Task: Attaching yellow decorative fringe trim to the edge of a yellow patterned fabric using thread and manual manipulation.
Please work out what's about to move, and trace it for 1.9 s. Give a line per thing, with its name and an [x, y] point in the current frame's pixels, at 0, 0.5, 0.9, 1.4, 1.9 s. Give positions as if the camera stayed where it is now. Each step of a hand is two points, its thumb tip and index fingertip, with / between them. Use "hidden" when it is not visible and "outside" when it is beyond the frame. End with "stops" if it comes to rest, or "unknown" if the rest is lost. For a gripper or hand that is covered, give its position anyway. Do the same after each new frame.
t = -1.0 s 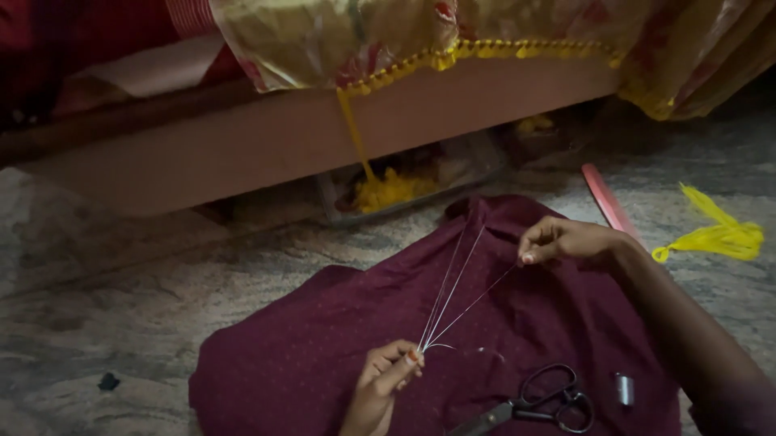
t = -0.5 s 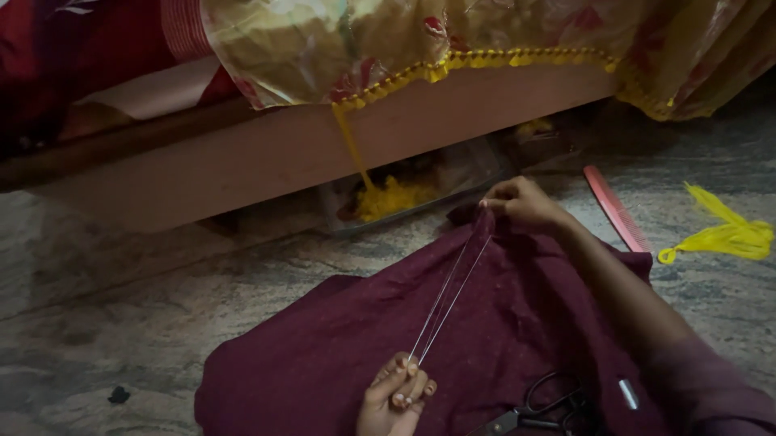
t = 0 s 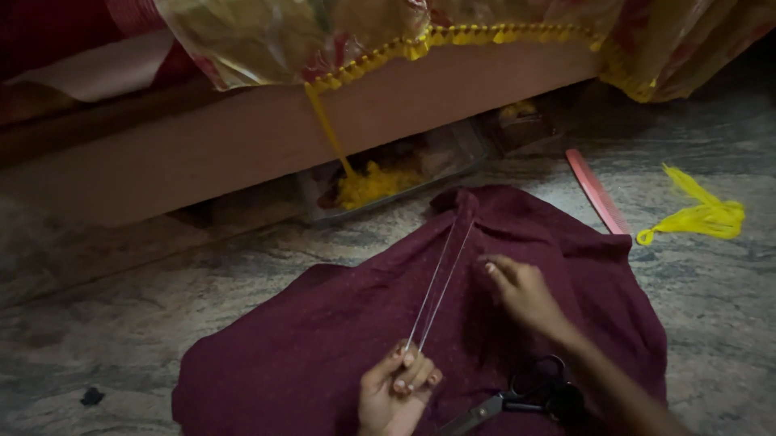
white thread strands: [435, 294] [452, 289] [465, 290] [445, 292] [451, 296]
small white thread spool: [622, 381] [622, 381] [622, 381] [622, 306] [623, 265]
left hand: [399, 353]/[405, 363] [425, 345]/[434, 357] [444, 354]/[450, 368] [403, 364]/[413, 376] [419, 376]/[427, 378]
right hand: [489, 269]/[481, 258] [473, 359]/[461, 347] [544, 318]/[534, 341] [479, 194]/[480, 201] [545, 249]/[555, 220]

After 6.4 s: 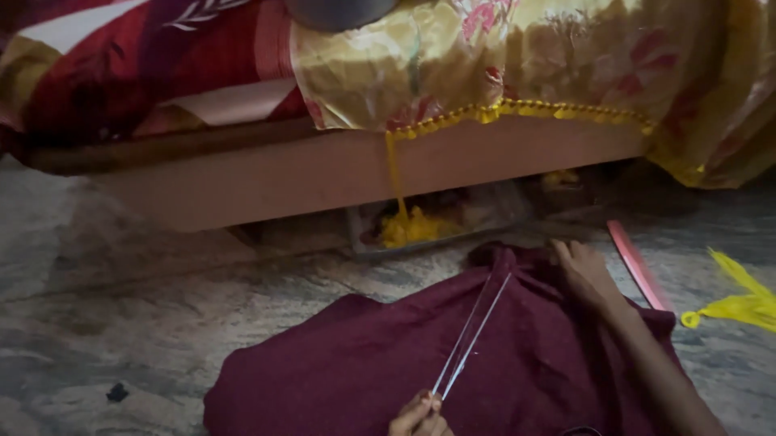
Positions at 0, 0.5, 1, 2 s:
white thread strands: [470, 335] [486, 324] [500, 334] [488, 343]
right hand: [561, 261]/[555, 242] [386, 421]/[389, 401] unknown

